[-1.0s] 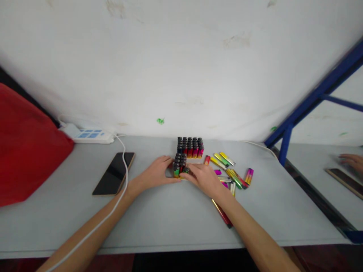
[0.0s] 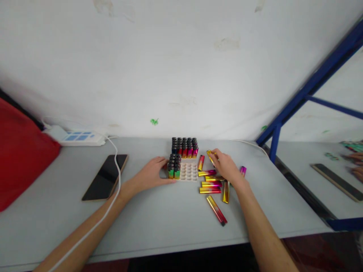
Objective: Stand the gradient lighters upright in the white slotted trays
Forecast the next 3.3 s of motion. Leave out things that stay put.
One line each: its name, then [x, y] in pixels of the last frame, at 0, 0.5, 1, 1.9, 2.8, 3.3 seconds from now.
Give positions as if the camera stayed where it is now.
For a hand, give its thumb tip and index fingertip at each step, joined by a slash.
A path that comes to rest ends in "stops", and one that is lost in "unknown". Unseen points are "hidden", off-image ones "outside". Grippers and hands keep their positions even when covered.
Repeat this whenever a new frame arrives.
yellow-gold gradient lighter: [212, 158] [204, 164] [200, 163] [188, 162] [184, 164] [184, 164]
yellow-green gradient lighter: [215, 158] [215, 158] [215, 158] [215, 158] [213, 157] [206, 149]
right hand: [209, 155]/[208, 157] [199, 152]/[205, 163] [197, 150]/[202, 167] [189, 160]/[190, 156] [214, 159]/[213, 158] [205, 151]/[204, 150]

